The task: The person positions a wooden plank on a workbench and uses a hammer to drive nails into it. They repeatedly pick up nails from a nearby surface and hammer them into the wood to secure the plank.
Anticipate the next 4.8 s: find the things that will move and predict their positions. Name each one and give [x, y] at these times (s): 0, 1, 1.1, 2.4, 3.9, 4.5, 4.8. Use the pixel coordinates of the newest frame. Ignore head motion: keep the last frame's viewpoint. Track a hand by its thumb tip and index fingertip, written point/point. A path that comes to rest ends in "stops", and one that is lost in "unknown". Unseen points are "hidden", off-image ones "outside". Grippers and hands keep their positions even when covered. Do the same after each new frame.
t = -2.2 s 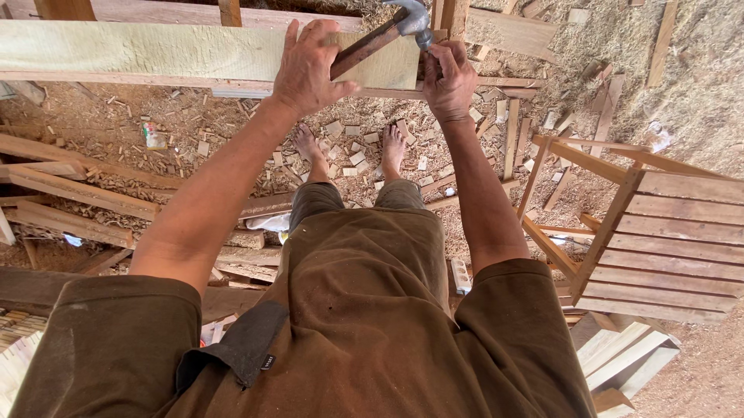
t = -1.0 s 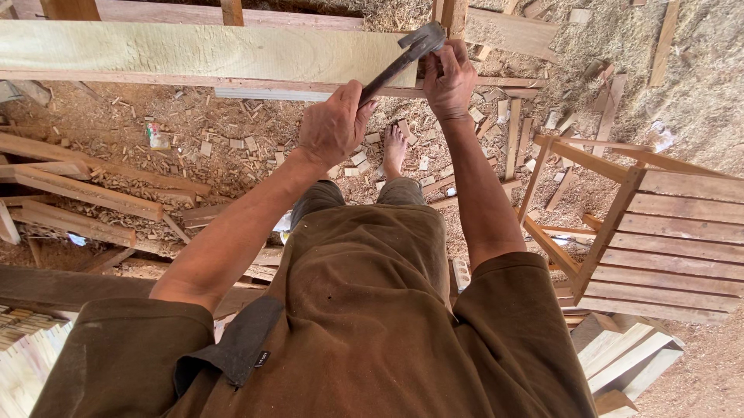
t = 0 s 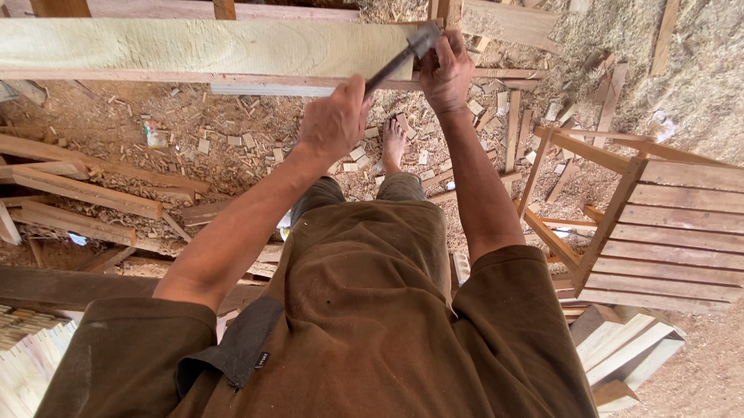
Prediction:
claw hammer: [398, 63] [409, 58] [405, 66] [269, 94] [75, 99] [265, 18] [302, 16]
small metal nail: hidden hidden hidden hidden hidden [424, 8] [405, 2]
left hand: [371, 99]/[358, 91] [376, 100]/[366, 99] [376, 105]/[364, 101] [267, 132]/[265, 136] [105, 120]/[114, 125] [259, 56]/[251, 60] [291, 51]/[274, 51]
right hand: [433, 41]/[429, 51] [409, 121]/[419, 108] [407, 124]/[420, 110] [450, 119]/[467, 113] [446, 4]/[430, 3] outside outside

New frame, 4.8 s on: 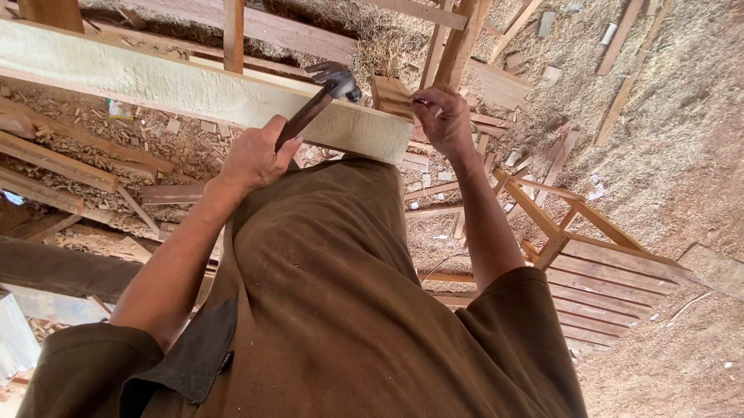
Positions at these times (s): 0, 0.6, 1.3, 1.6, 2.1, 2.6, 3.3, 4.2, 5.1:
claw hammer: [313, 108] [329, 114] [353, 115] [353, 107] [357, 118] [358, 121] [357, 119] [343, 101] [271, 140]
long pale wooden plank: [207, 91] [207, 91] [207, 91] [202, 91] [192, 95] [192, 101] [191, 103] [191, 98] [154, 97]
left hand: [298, 139]/[282, 131] [312, 145]/[295, 144] [333, 145]/[317, 138] [333, 143]/[317, 137] [333, 148]/[321, 139] [338, 148]/[327, 138] [338, 149]/[326, 142] [329, 133]/[315, 129] [268, 178]/[268, 173]
right hand: [417, 102]/[411, 103] [401, 106]/[397, 106] [399, 101]/[392, 101] [381, 170]/[411, 114] [379, 168]/[408, 121] [379, 165]/[408, 122] [382, 165]/[411, 124] [387, 170]/[407, 116] [357, 170]/[377, 99]

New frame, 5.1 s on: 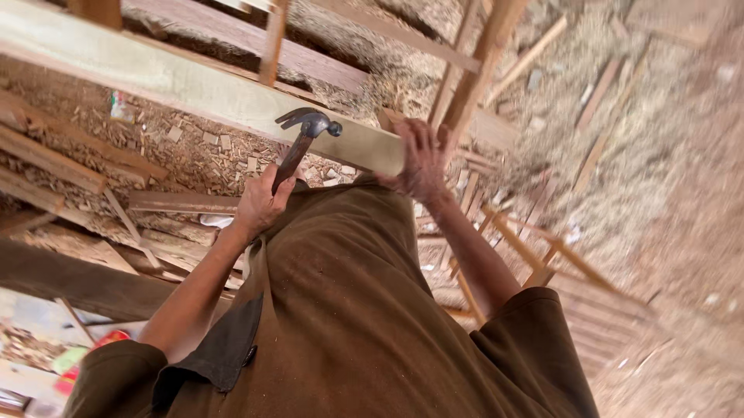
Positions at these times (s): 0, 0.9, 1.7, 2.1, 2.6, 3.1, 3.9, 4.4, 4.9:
claw hammer: [299, 145] [140, 206] [114, 258] [15, 227] outside outside outside outside outside
long pale wooden plank: [203, 91] [102, 55] outside outside outside outside outside outside outside
left hand: [291, 180]/[290, 176] [152, 230]/[158, 230] [124, 261]/[139, 265] [20, 222]/[40, 230] outside outside outside outside outside
right hand: [372, 183]/[399, 120] [284, 144]/[268, 91] [10, 61]/outside outside outside outside outside outside outside/[26, 120]

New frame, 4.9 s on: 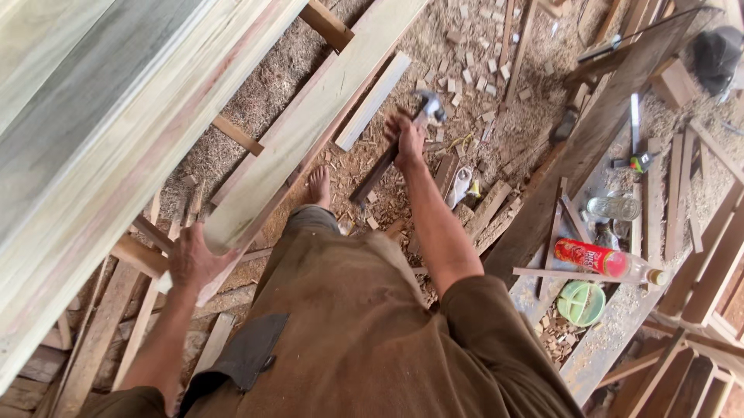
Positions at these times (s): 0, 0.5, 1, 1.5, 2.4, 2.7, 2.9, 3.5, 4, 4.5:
claw hammer: [395, 149] [375, 82] [381, 65] [367, 63] [413, 58] [439, 53] [461, 47] [472, 44] [485, 51] [478, 51]
long pale wooden plank: [314, 110] [341, 84] [345, 71] [341, 67] outside stops
left hand: [237, 255]/[199, 225] [249, 233]/[220, 204] [255, 221]/[230, 199] [267, 183]/[240, 164] [397, 92]/[389, 90] [426, 83]/[418, 79] [445, 75]/[439, 70] [455, 71]/[447, 70] [467, 73]/[458, 76] [460, 73]/[454, 73]
right hand: [397, 120]/[398, 110] [373, 53]/[374, 52] [374, 40]/[369, 43] [360, 38]/[358, 37] [494, 178]/[487, 184] [563, 304]/[564, 303] [562, 305]/[564, 304] [569, 320]/[569, 322] [580, 306]/[581, 310] [562, 290]/[560, 292]

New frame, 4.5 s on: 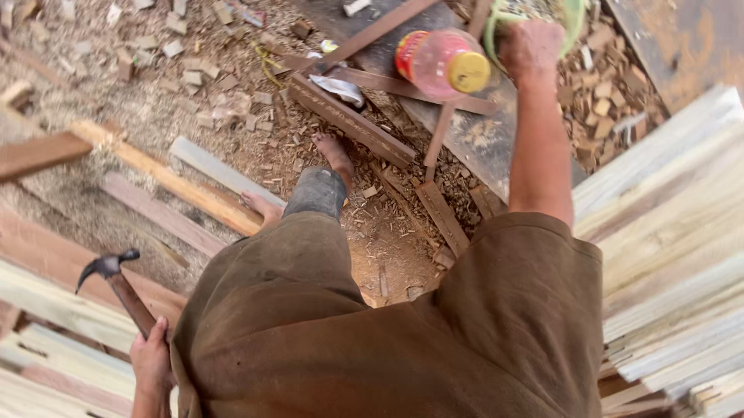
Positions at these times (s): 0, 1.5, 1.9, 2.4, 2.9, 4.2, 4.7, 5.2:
claw hammer: [126, 295] [135, 293] [138, 302] [125, 348] [155, 371] [146, 383] [134, 365] [133, 349]
long pale wooden plank: [64, 304] [64, 304] [64, 304] [64, 304] [97, 375] outside stops
left hand: [160, 318]/[162, 326] [167, 314]/[169, 322] [173, 316]/[175, 322] [156, 347]/[173, 349] [176, 375]/[180, 384] [158, 386]/[171, 384] [159, 373]/[173, 373] [162, 359]/[173, 363]
right hand: [510, 37]/[512, 42] [515, 49]/[515, 42] [514, 74]/[512, 59] [229, 167]/[234, 167] outside [109, 308]/[106, 308] [115, 302]/[114, 304] [118, 304]/[114, 306]

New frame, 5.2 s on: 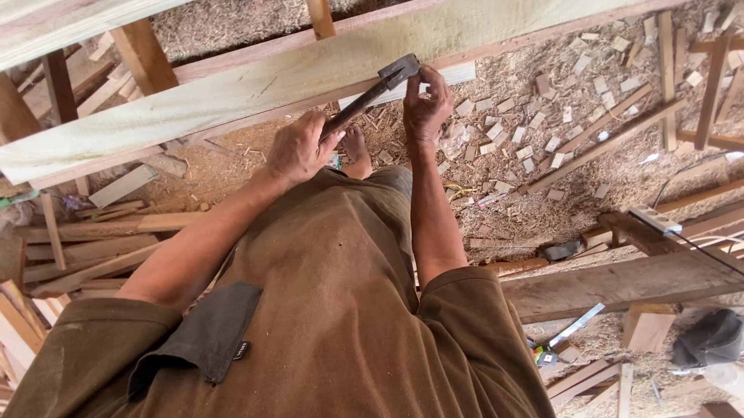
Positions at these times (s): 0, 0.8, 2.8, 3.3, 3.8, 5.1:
claw hammer: [370, 96] [386, 103] [366, 112] [278, 74] [254, 78] [248, 74]
long pale wooden plank: [314, 72] [314, 72] hidden [331, 46] [354, 13] [332, 52]
left hand: [340, 134]/[324, 128] [348, 128]/[337, 108] [333, 130]/[321, 128] [266, 104]/[249, 105] [243, 119]/[223, 90] [239, 112]/[215, 99]

